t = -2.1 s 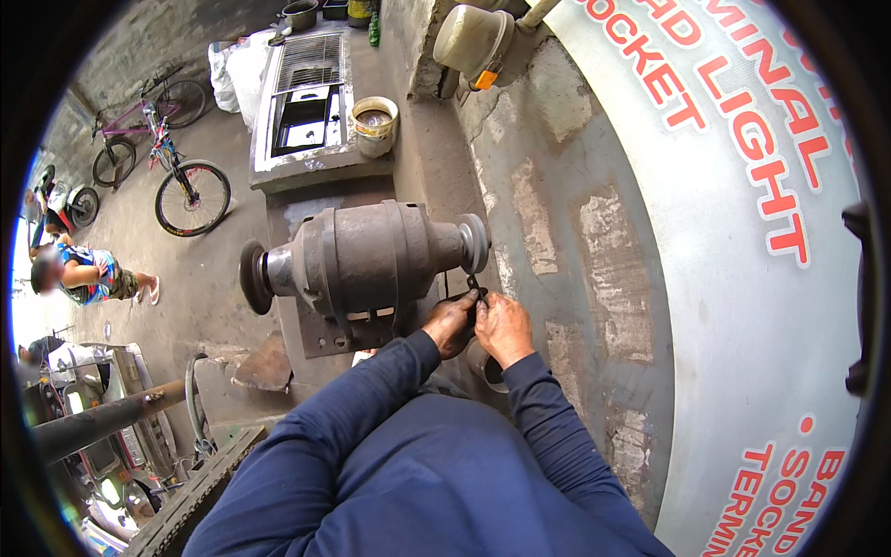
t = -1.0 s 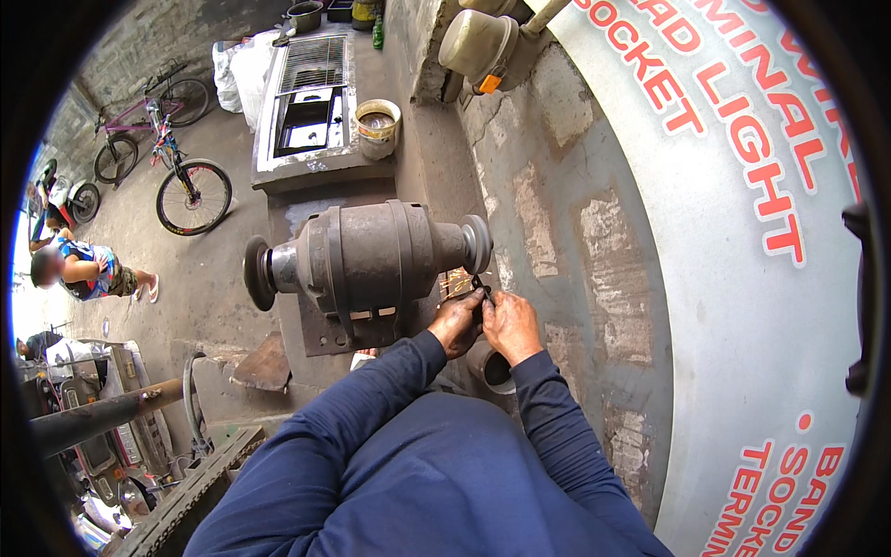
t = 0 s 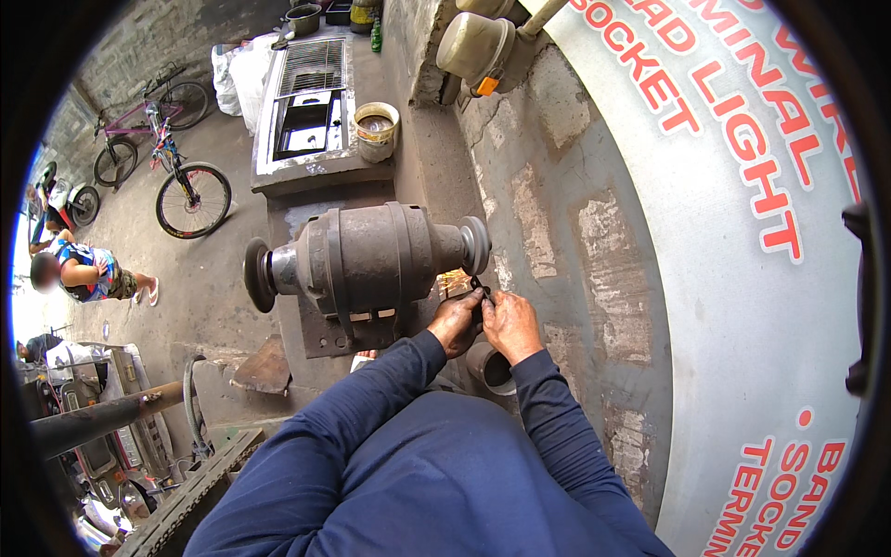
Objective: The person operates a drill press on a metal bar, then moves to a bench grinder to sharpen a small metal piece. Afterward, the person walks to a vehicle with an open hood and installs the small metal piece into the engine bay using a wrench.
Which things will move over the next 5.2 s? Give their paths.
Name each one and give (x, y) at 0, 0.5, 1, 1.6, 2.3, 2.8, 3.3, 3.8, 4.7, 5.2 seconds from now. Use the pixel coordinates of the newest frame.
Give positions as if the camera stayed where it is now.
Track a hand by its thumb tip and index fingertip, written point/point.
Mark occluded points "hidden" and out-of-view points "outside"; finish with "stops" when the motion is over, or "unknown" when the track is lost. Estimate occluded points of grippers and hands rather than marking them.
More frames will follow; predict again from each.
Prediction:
small dark metal bracket: (480, 292) (480, 292) (480, 292) (480, 292) (481, 298) (481, 295) (473, 297) (485, 297) (408, 372) (304, 467)
left hand: (478, 290)/(492, 295) (478, 289)/(490, 293) (478, 289)/(491, 294) (478, 287)/(492, 292) (481, 292)/(493, 298) (483, 287)/(491, 297) (473, 302)/(477, 305) (481, 289)/(492, 302) (406, 374)/(411, 366) (295, 468)/(299, 461)
right hand: (485, 304)/(494, 305) (486, 303)/(494, 305) (485, 302)/(494, 303) (486, 301)/(494, 304) (488, 306)/(495, 309) (487, 302)/(486, 310) (479, 303)/(481, 313) (483, 308)/(480, 315) (425, 373)/(426, 372) (383, 295)/(390, 293)

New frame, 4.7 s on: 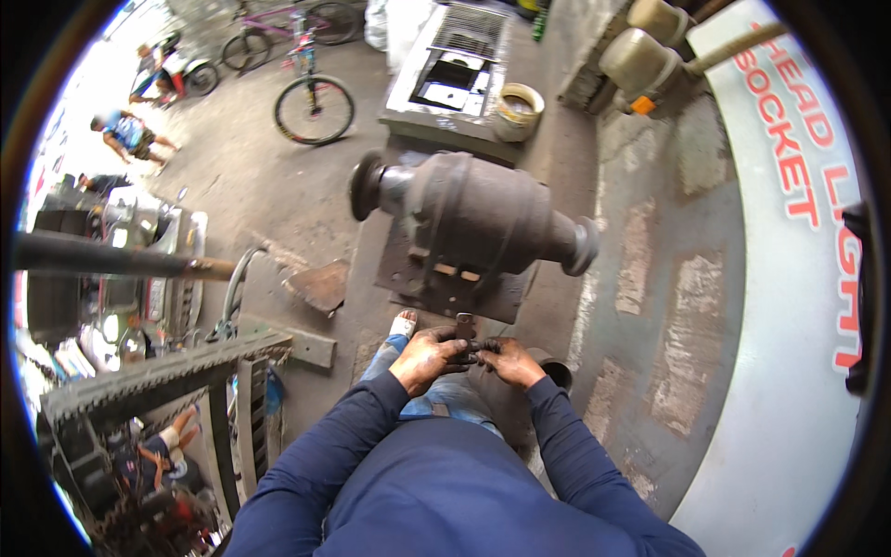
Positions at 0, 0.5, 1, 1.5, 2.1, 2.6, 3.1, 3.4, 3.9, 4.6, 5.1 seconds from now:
small dark metal bracket: (464, 341) (318, 383) (255, 450) (310, 528) outside outside outside outside outside outside outside
flat dark metal bar: hidden hidden (353, 345) (283, 367) (269, 497) outside hidden hidden hidden outside outside
left hand: (463, 341)/(470, 337) (309, 380)/(317, 376) (255, 451)/(255, 442) (299, 531)/(306, 521) outside outside outside outside outside outside outside
right hand: (478, 351)/(478, 350) (471, 260)/(477, 262) (352, 351)/(358, 343) (297, 379)/(296, 366) (278, 502)/(272, 491) outside/(278, 556) (242, 512)/(239, 501) (247, 518)/(242, 507) (246, 532)/(240, 523) outside outside

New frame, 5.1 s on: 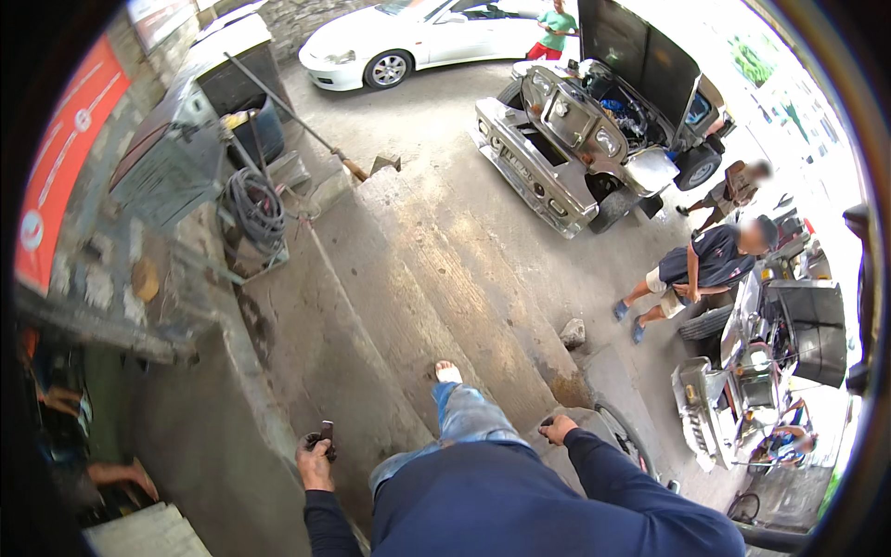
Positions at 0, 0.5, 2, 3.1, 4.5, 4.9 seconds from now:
small dark metal bracket: (323, 441) (352, 241) (397, 75) (489, 44) (538, 61) (541, 68)
flat dark metal bar: (547, 422) (504, 265) (449, 150) (505, 66) (535, 69) (540, 75)
left hand: (326, 442)/(319, 435) (352, 237)/(353, 236) (397, 74)/(397, 74) (491, 43)/(491, 47) (536, 60)/(537, 62) (550, 71)/(553, 74)
right hand: (538, 429)/(543, 427) (498, 259)/(501, 265) (441, 136)/(445, 144) (501, 60)/(501, 63) (537, 60)/(538, 63) (542, 67)/(542, 69)

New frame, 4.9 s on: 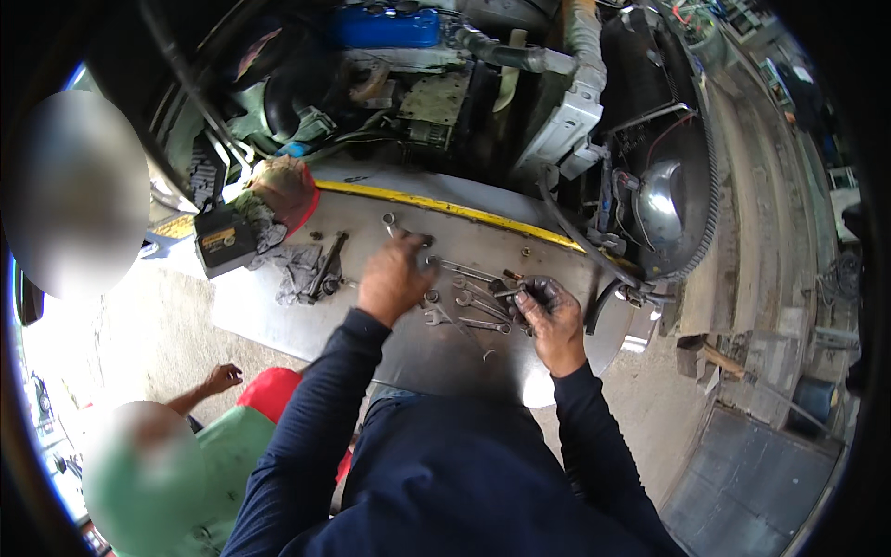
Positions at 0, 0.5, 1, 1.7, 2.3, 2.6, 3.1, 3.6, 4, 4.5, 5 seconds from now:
small dark metal bracket: (515, 297) (538, 308) (469, 313) (433, 310) (467, 94) (456, 78) stops
flat dark metal bar: (501, 290) (504, 296) (499, 310) (513, 301) (513, 301) hidden hidden hidden hidden hidden hidden
left hand: (441, 268)/(435, 245) (446, 266)/(444, 258) (459, 310)/(463, 306) (433, 314)/(430, 301) (371, 180)/(363, 165) (368, 187)/(360, 177) stops
right hand: (519, 293)/(518, 290) (530, 313)/(536, 302) (485, 323)/(488, 305) (437, 326)/(439, 306) (454, 98)/(465, 96) (448, 81)/(453, 76) (451, 85)/(449, 74) (449, 86)/(447, 76) (443, 84)/(450, 80) stops

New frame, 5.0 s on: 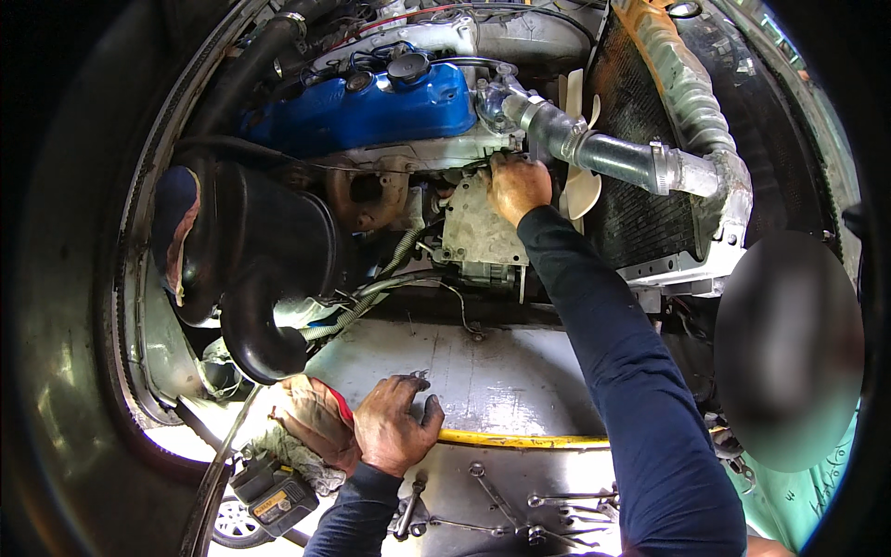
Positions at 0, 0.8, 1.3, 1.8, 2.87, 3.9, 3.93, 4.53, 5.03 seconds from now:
small dark metal bracket: (496, 163) (497, 162) (497, 163) (497, 163) (498, 163) (496, 165) (496, 161) (685, 352) (642, 504)
left hand: (433, 400)/(423, 387) (432, 401)/(424, 389) (433, 400)/(424, 389) (433, 401)/(424, 389) (431, 403)/(422, 389) (431, 404)/(422, 391) (431, 403)/(422, 391) (424, 379)/(408, 358) (428, 414)/(414, 381)
right hand: (479, 180)/(500, 169) (484, 179)/(498, 171) (482, 179)/(499, 168) (482, 178)/(498, 171) (485, 178)/(495, 172) (482, 179)/(497, 175) (482, 175)/(498, 172) (665, 369)/(671, 341) (636, 510)/(648, 500)

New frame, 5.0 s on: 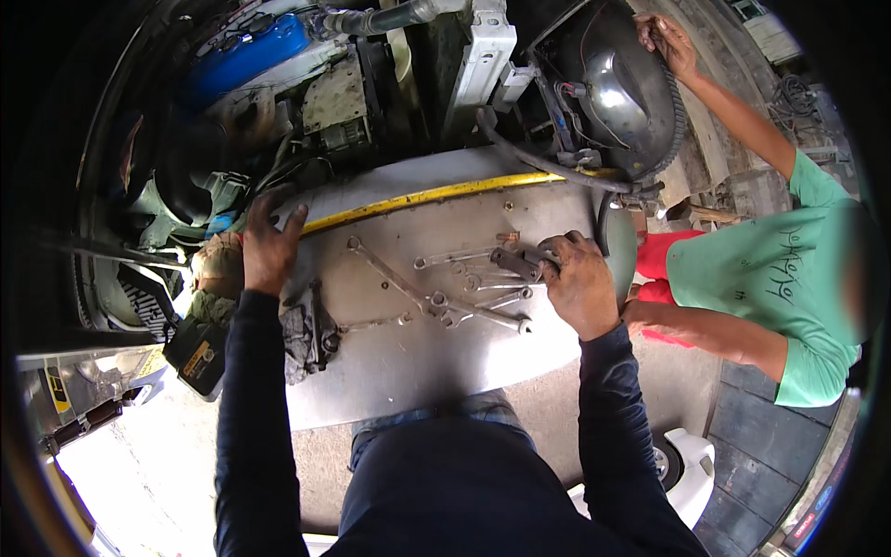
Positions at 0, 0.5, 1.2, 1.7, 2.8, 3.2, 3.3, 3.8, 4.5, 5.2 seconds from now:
small dark metal bracket: (546, 256) (539, 244) (415, 171) (365, 146) (368, 145) (378, 136) (380, 135) (386, 132) stops
flat dark metal bar: (512, 260) (428, 208) (348, 165) hidden hidden hidden hidden hidden hidden hidden
left hand: (304, 214)/(289, 195) (382, 379)/(376, 353) (348, 177)/(348, 179) (349, 159)/(344, 158) (350, 155)/(353, 148) (360, 150)/(362, 147) (359, 155)/(361, 153) (370, 145)/(363, 136) (367, 157)/(356, 156) (378, 283)/(367, 256)
right hand: (544, 266)/(549, 250) (519, 272)/(520, 249) (406, 140)/(406, 143) (370, 151)/(363, 151) (371, 150)/(367, 145) (378, 117)/(368, 123) (377, 117)/(370, 125) (382, 142)/(377, 130) (379, 120)/(376, 124) (377, 112)/(374, 116)

